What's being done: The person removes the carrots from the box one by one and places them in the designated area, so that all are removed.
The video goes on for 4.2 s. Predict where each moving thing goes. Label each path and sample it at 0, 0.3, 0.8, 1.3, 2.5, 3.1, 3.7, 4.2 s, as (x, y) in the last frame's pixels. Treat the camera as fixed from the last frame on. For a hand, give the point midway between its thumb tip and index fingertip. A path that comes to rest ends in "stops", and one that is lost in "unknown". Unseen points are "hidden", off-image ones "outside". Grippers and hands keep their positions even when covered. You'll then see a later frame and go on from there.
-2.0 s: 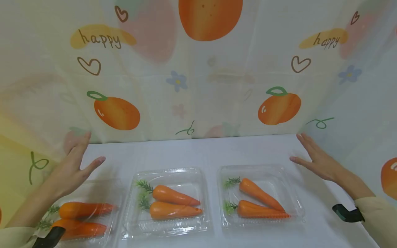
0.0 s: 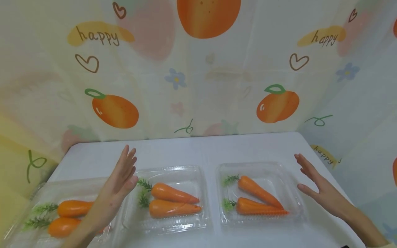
left hand: (131, 161) (139, 163) (154, 167) (173, 174) (222, 184) (229, 187) (232, 195) (233, 197)
right hand: (292, 170) (290, 173) (287, 180) (286, 185) (285, 196) (286, 199) (282, 199) (281, 200)

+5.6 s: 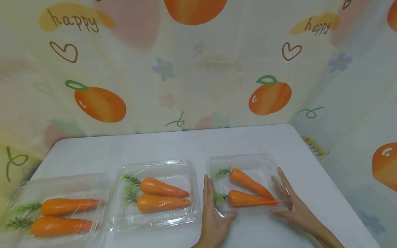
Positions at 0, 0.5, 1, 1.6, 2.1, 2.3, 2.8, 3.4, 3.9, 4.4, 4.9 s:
clear plastic clamshell box: (249, 185) (249, 183) (249, 184) (249, 183) (250, 181) (250, 181) (250, 180) (248, 178) (247, 175) stops
left hand: (220, 192) (214, 186) (212, 188) (213, 189) (219, 192) stops
right hand: (271, 188) (273, 185) (275, 184) (279, 177) (279, 174) (280, 171) (280, 162) (279, 146) (276, 138) (273, 133) (270, 131)

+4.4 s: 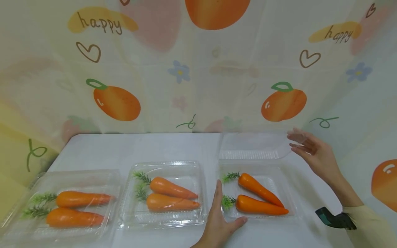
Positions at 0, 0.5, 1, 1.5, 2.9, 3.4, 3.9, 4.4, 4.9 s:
right hand: (287, 140) (284, 137) (281, 134) (275, 132) (265, 135) (263, 142) (263, 144) (271, 140) (274, 141)

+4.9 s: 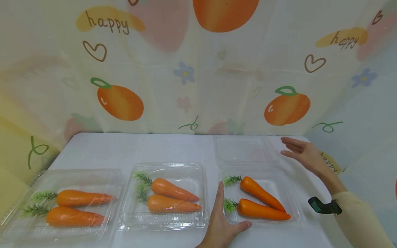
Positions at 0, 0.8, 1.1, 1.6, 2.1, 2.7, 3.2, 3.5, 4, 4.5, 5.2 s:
orange carrot with green top: (259, 192) (259, 192) (259, 192) (259, 192) (259, 192) (259, 192) (259, 190) (259, 191) (260, 189) (264, 187) (267, 177)
right hand: (277, 145) (272, 154) (269, 157) (260, 165) (254, 175) (249, 184) (248, 187) (248, 187) (250, 186) (253, 182) (256, 173)

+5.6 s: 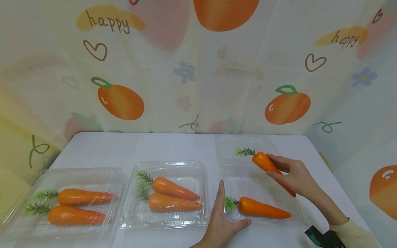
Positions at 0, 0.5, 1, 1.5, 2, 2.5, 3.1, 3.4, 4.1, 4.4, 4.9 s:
orange carrot with green top: (272, 169) (276, 164) (282, 156) (288, 153) (289, 152) (288, 151) (281, 153) stops
right hand: (262, 164) (267, 156) (274, 148) (280, 144) (282, 143) (281, 143) (276, 146) (276, 146) (280, 141) (279, 139) (276, 143)

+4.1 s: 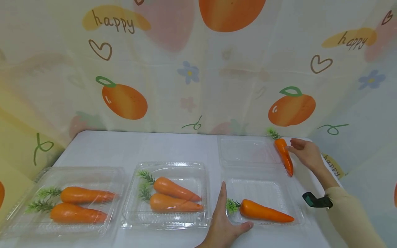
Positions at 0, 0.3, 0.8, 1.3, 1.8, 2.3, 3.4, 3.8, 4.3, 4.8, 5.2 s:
orange carrot with green top: (263, 212) (263, 212) (263, 212) (263, 212) (263, 212) (263, 212) (263, 212) (263, 212) (263, 210) (264, 205) (267, 201)
right hand: (283, 143) (283, 141) (279, 145) (275, 151) (267, 161) (259, 173) (249, 202) (250, 207) (249, 208) (250, 202) (253, 198)

